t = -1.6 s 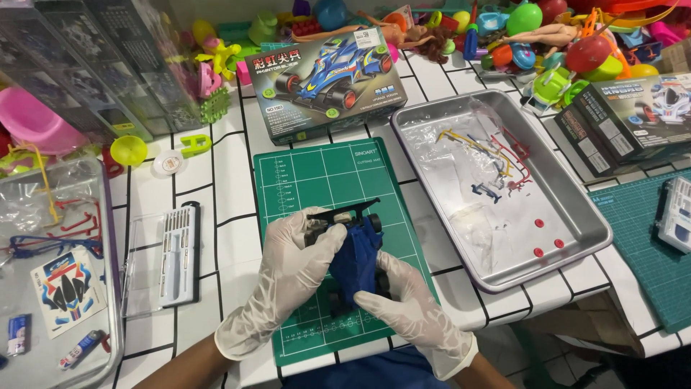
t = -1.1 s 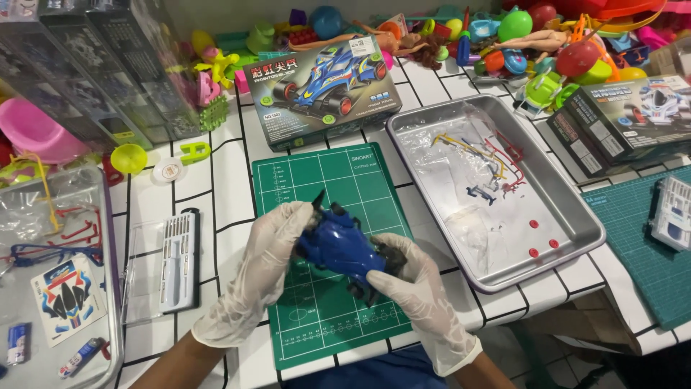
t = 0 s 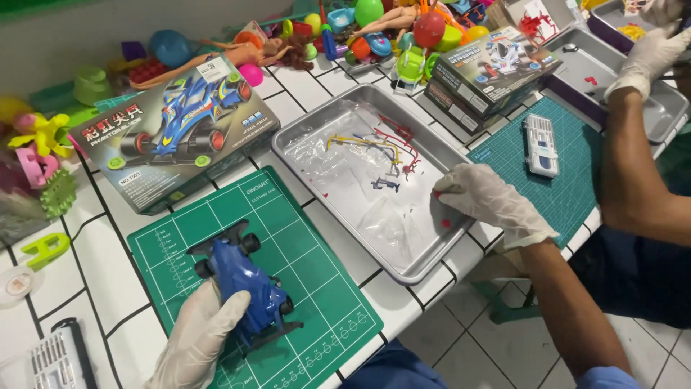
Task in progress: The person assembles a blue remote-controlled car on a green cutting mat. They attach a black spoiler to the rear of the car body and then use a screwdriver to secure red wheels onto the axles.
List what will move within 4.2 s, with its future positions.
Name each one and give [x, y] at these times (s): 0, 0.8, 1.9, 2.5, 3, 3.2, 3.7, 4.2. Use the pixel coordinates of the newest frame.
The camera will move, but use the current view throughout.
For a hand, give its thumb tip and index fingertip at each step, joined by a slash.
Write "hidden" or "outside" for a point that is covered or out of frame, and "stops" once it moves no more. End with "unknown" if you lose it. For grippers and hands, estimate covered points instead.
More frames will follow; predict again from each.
left hand: [246, 289]/[262, 273] [252, 283]/[266, 272] [243, 287]/[207, 264] [347, 321]/[339, 297] [306, 320]/[307, 312] [276, 306]/[274, 297] [283, 317]/[286, 313] [287, 290]/[293, 282]
right hand: [445, 197]/[435, 189] [434, 176]/[425, 174] [431, 182]/[420, 178] [401, 258]/[402, 246] [318, 311]/[308, 304] [286, 311]/[277, 299] [287, 312]/[284, 308] [282, 286]/[277, 285]

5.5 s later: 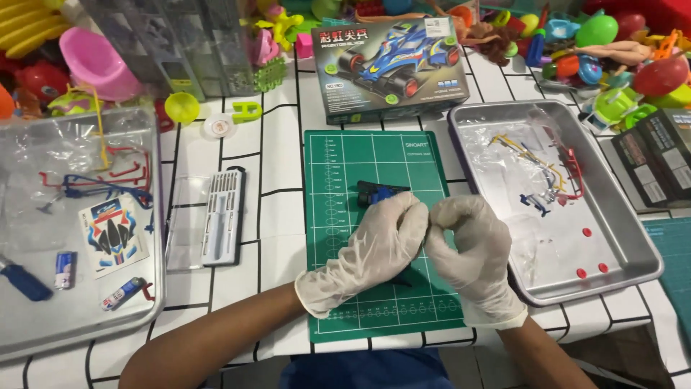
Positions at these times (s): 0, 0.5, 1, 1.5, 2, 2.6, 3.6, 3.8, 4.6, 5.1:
blue toy car: [383, 221] [383, 221] [383, 221] [383, 221] [383, 221] [381, 237] [373, 197] [374, 199] [369, 202] [372, 205]
left hand: [425, 208]/[423, 230] [421, 199]/[422, 213] [416, 194]/[413, 201] [414, 194]/[419, 206] [419, 198]/[396, 224] [405, 230]/[387, 191] [376, 187]/[368, 181] [374, 198]/[370, 188] [368, 202]/[372, 186] [373, 207]/[376, 190]
right hand: [434, 221]/[434, 223] [432, 213]/[445, 222] [421, 201]/[443, 194] [425, 199]/[444, 210] [423, 211]/[449, 219] [420, 194]/[443, 191] [384, 186]/[404, 206] [390, 186]/[410, 194] [376, 195]/[397, 212] [378, 207]/[404, 213]

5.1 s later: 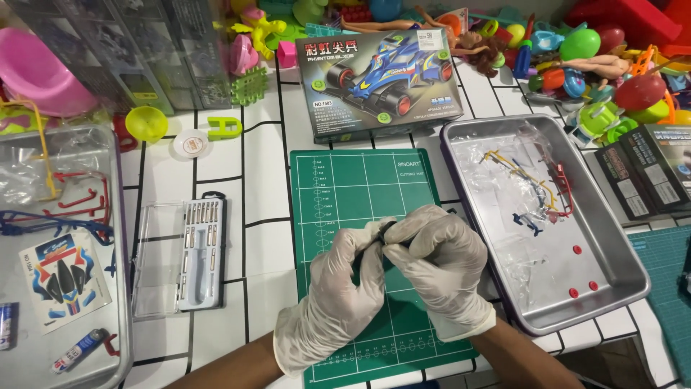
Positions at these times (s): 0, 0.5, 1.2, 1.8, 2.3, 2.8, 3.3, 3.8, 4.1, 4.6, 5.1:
blue toy car: [378, 244] [386, 249] [386, 255] [382, 247] [362, 210] [367, 214] [374, 212] [390, 221] stops
left hand: [379, 247]/[381, 227] [382, 252]/[378, 250] [385, 252]/[381, 250] [376, 243]/[374, 245] [331, 191]/[323, 194] [338, 202]/[320, 206] [345, 198]/[318, 206] [459, 337]/[442, 305] [477, 355]/[480, 339] [475, 310]/[466, 308] [449, 299]/[453, 303]
right hand: [385, 247]/[415, 255] [394, 252]/[412, 247] [394, 252]/[425, 255] [391, 245]/[414, 246] [502, 190]/[499, 204] [478, 335]/[475, 306] [459, 342]/[447, 328] [476, 350]/[474, 343] [480, 342]/[480, 332] [469, 308]/[478, 308] [463, 315]/[469, 297]

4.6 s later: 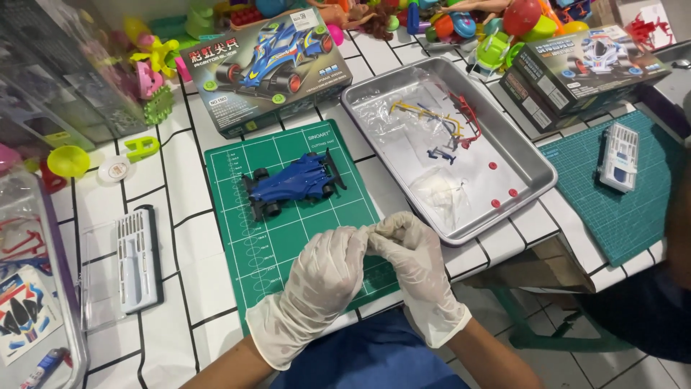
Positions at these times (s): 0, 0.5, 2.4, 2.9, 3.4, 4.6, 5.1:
blue toy car: [294, 183] [294, 183] [305, 222] [297, 220] stops
small red wheel: [492, 165] [492, 165] [319, 261] [307, 273] [308, 271] [312, 272] [317, 272]
left hand: [361, 232]/[358, 235] [346, 232]/[351, 235] [265, 245]/[264, 270] [280, 223]/[277, 240] [277, 225]/[276, 240] [265, 229]/[266, 236] [264, 228]/[268, 244]
right hand: [371, 237]/[381, 235] [362, 243]/[364, 226] [330, 267]/[328, 254] [313, 276]/[312, 270] [312, 276]/[308, 264] [314, 275]/[317, 268] [306, 281]/[321, 265]

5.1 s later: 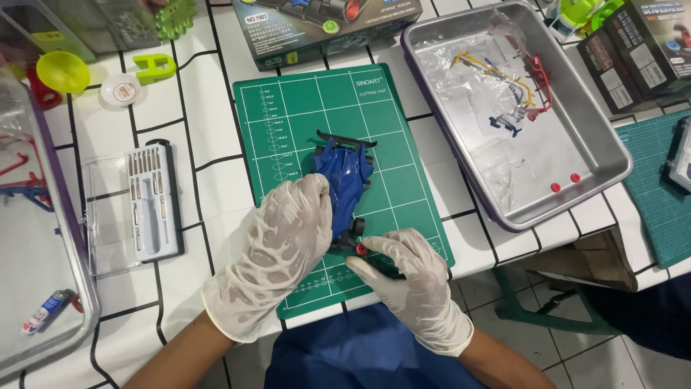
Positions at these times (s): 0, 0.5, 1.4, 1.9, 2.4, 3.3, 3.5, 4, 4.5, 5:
blue toy car: [342, 189] [335, 190] [335, 190] [333, 191] [331, 189] [334, 148] [333, 136] [332, 129] [325, 130] [331, 134]
small red wheel: [361, 250] [351, 187] stops
left hand: [310, 195]/[311, 214] [305, 194]/[306, 191] [354, 262]/[367, 275] [336, 254]/[338, 257] [331, 288]/[317, 261] [306, 182]/[300, 186] [300, 169]/[299, 172] [293, 161]/[302, 176] [293, 158]/[293, 182] [317, 180]/[301, 141]
right hand: [346, 257]/[366, 243] [389, 242]/[390, 233] [373, 269]/[379, 267] [367, 245]/[374, 252] [369, 221]/[378, 229] [360, 194]/[368, 193] [358, 187]/[364, 187] [350, 185]/[352, 184] [342, 190]/[345, 186] [355, 184]/[346, 179]

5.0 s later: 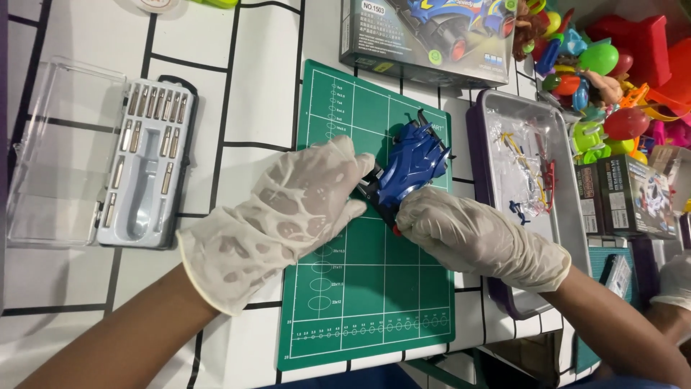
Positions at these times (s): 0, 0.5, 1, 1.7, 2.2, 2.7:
left hand: [363, 206]/[363, 158] [367, 199]/[367, 159] [370, 199]/[370, 159] [370, 201]/[365, 176] stops
right hand: [411, 230]/[405, 221] [412, 226]/[414, 230] [412, 226]/[428, 235] [423, 246]/[415, 227] [417, 233]/[415, 234] [429, 232]/[421, 219]

